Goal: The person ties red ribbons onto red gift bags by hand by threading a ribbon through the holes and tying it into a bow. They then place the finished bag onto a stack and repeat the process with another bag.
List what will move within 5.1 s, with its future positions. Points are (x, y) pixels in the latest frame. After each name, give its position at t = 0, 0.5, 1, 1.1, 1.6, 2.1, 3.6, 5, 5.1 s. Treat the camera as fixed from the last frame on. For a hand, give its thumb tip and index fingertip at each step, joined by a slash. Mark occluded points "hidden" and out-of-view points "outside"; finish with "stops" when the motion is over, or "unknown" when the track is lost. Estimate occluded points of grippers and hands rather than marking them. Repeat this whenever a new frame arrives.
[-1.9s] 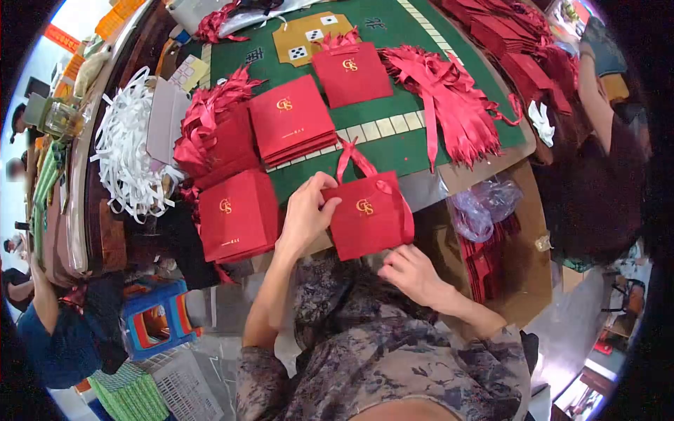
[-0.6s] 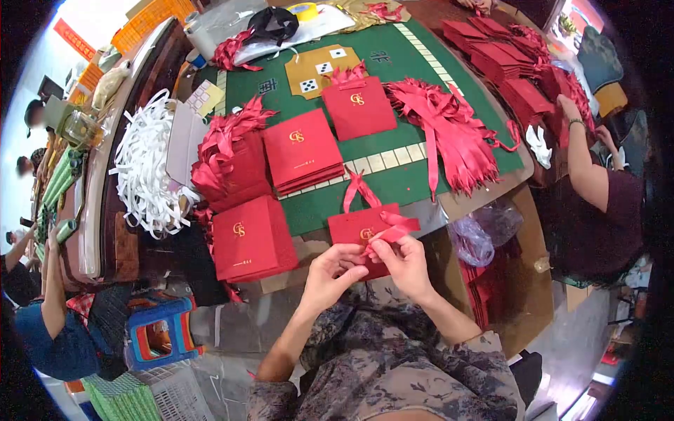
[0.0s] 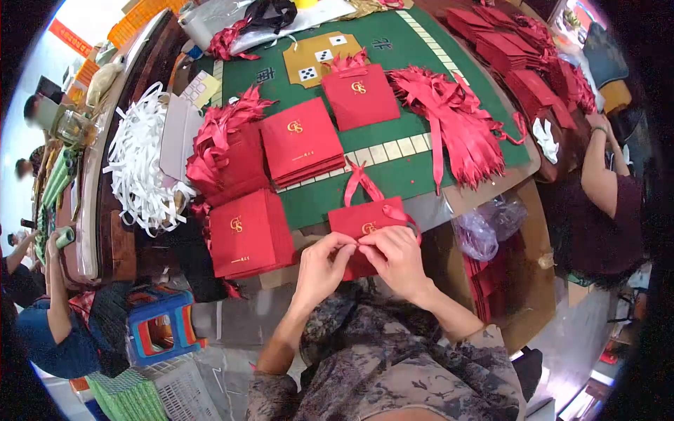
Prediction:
red gift bag: (368, 234) (370, 237) (374, 236) (384, 231) (375, 244) (377, 251) (374, 244) (379, 251) (377, 250)
red satin ribbon: (405, 219) (415, 225) (410, 225) (408, 220) (408, 240) (407, 260) (378, 247) (389, 193) (386, 189)
left hand: (352, 246)/(351, 241) (338, 214)/(339, 205) (343, 219)/(343, 215) (343, 224)/(344, 221) (351, 230)/(344, 220) (359, 238)/(357, 232) (355, 205)/(351, 201) (368, 254)/(355, 229) (365, 253)/(355, 228)
right hand: (364, 251)/(367, 240) (360, 220)/(365, 218) (354, 226)/(363, 224) (350, 226)/(362, 223) (365, 228)/(368, 218) (365, 228)/(366, 226) (377, 196)/(379, 191) (385, 149)/(392, 154) (382, 149)/(387, 153)

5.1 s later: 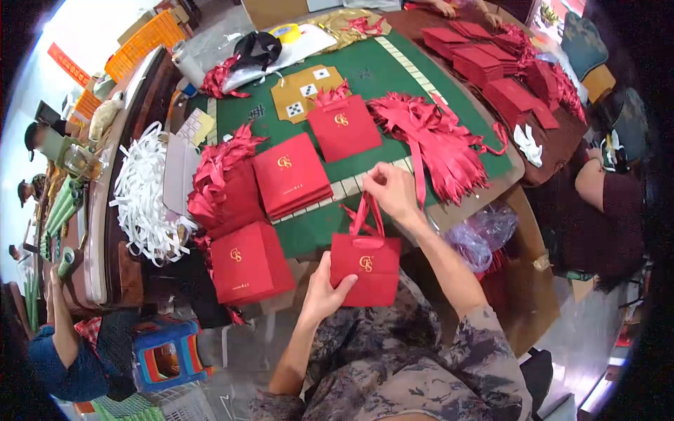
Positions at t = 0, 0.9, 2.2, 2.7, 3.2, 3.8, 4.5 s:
red gift bag: (364, 270) (364, 165) (351, 131) stops
red gift bag: (291, 172) (291, 172) (340, 242) (347, 247) (348, 255) stops
red satin ribbon: (369, 214) (365, 133) (343, 105) stops
red satin ribbon: (417, 166) hidden (418, 168) (394, 170) (387, 177) stops
left hand: (355, 274)/(344, 252) (332, 191)/(310, 174) (350, 280)/(351, 264) (346, 229)/(335, 209) (347, 238)/(335, 226) (346, 239)/(345, 229) (344, 240)/(345, 226)
right hand: (364, 177)/(370, 180) (392, 157)/(389, 148) (430, 210)/(421, 201) (381, 227)/(385, 221) (361, 234)/(362, 227) (359, 239)/(363, 230) (357, 233)/(361, 227)

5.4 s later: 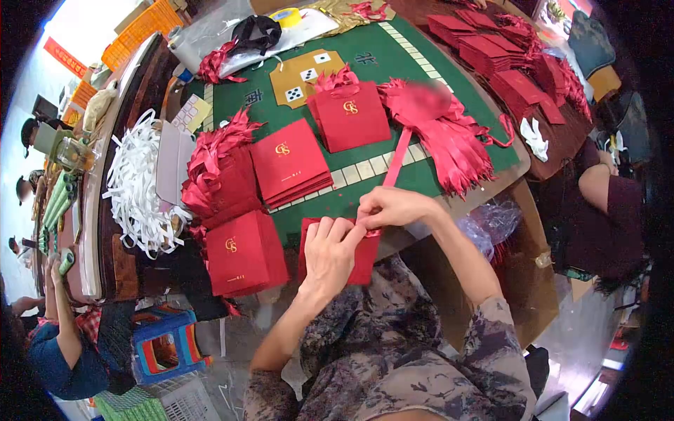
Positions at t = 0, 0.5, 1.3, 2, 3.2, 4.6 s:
red gift bag: (341, 252) (347, 260) (347, 259) (351, 258) (360, 260) (359, 261)
red satin ribbon: (397, 161) (392, 173) (378, 194) (367, 207) (387, 218) (356, 253)
left hand: (358, 236)/(362, 231) (352, 240)/(344, 231) (342, 229)/(331, 222) (321, 234)/(323, 222) (330, 241)/(331, 238) (338, 251)/(336, 242)
right hand: (363, 229)/(366, 228) (355, 194)/(359, 195) (401, 156)/(414, 156) (361, 228)/(357, 216) (352, 252)/(358, 249) (354, 237)/(361, 228)

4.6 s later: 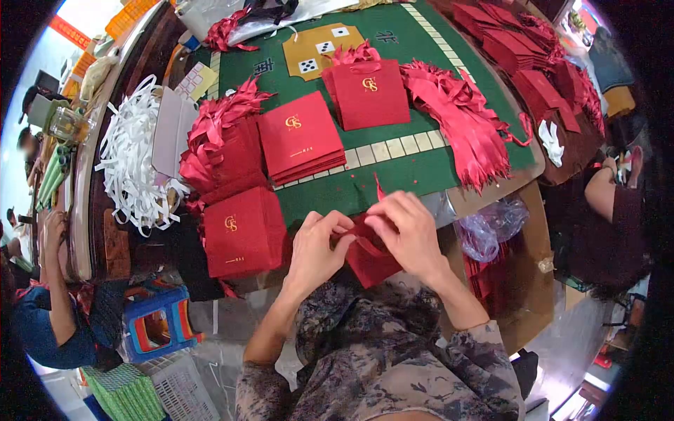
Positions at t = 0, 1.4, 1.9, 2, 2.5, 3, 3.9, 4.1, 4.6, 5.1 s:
red satin ribbon: (369, 242) (387, 251) (384, 257) (383, 258) (384, 253) (377, 259) (374, 241) (374, 243) (379, 250) (389, 246)
left hand: (348, 237)/(347, 228) (357, 229)/(358, 224) (359, 236)/(360, 232) (353, 233)/(354, 230) (353, 231)/(348, 221) (355, 237)/(358, 235) (353, 201)/(342, 203) (355, 200)/(349, 203) (366, 204)/(364, 205) (374, 225)/(369, 206)
right hand: (368, 224)/(377, 215) (357, 218)/(357, 219) (366, 225)/(374, 219) (365, 229)/(372, 226) (363, 226)/(360, 220) (360, 228)/(363, 226) (371, 192)/(381, 189) (373, 193)/(381, 193) (374, 201)/(372, 198) (388, 194)/(388, 197)

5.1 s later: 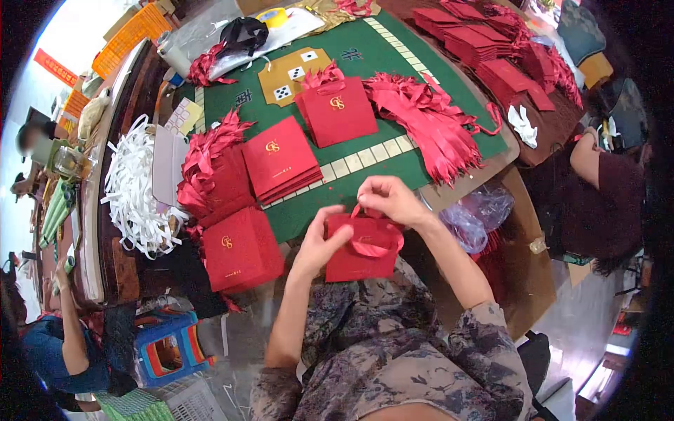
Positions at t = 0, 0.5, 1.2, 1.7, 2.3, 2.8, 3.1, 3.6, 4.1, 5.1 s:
red gift bag: (361, 248) (363, 268) (330, 222) (345, 217) (335, 216) (335, 216) (346, 221) (345, 225) (345, 226) (347, 241)
red satin ribbon: (374, 248) (369, 195) (279, 192) (293, 198) (305, 196) (305, 196) (306, 192) (310, 189) (312, 189) (320, 195)
red satin ribbon: hidden hidden hidden hidden (371, 161) (372, 168) (372, 153) (378, 147) (379, 148) (380, 151)
left hand: (352, 229)/(346, 213) (357, 277)/(358, 246) (323, 233)/(313, 210) (356, 262)/(347, 221) (357, 235)/(361, 220) (354, 229)/(355, 221) (334, 205)/(324, 187) (339, 209)/(328, 194) (337, 210)/(331, 195) (342, 222)/(341, 213)
right hand: (360, 199)/(360, 202) (366, 171)/(366, 173) (348, 249)/(353, 226) (419, 212)/(431, 206) (365, 234)/(365, 227) (361, 228)/(359, 217) (363, 195)/(361, 189) (351, 197)/(352, 192) (351, 200)/(354, 196) (353, 200)/(359, 197)

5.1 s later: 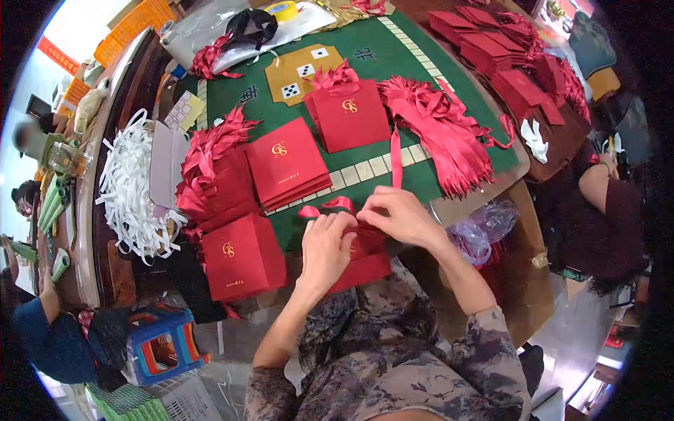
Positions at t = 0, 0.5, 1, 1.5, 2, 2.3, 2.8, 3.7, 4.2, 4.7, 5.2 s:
red gift bag: (356, 256) (347, 258) (349, 256) (337, 245) (337, 245) (337, 245) (340, 249) (359, 251) (357, 261) (363, 263) (363, 262)
red satin ribbon: (329, 205) (319, 207) (304, 208) (295, 213) (295, 213) (295, 213) (296, 211) (310, 219) (314, 223) (327, 219) (337, 210)
red satin ribbon: (396, 163) (395, 173) (389, 189) (348, 221) (347, 237) (345, 232) (341, 209) (352, 212) (356, 214) (384, 273) (384, 276)
left hand: (351, 235)/(351, 226) (355, 235)/(349, 230) (344, 225)/(334, 218) (350, 240)/(351, 231) (332, 271)/(335, 264) (335, 274)/(339, 253) (310, 239)/(307, 225) (323, 245)/(324, 241) (329, 250)/(329, 243) (338, 254)/(342, 249) (339, 255)/(347, 247)
right hand: (365, 214)/(370, 209) (351, 216)/(354, 214) (390, 184)/(405, 184) (365, 249)/(370, 244) (339, 282)/(344, 268) (334, 276)/(335, 266) (333, 239)/(333, 232) (335, 246)/(340, 238) (340, 245)/(343, 236) (348, 239)/(350, 235) (348, 243)/(352, 237)

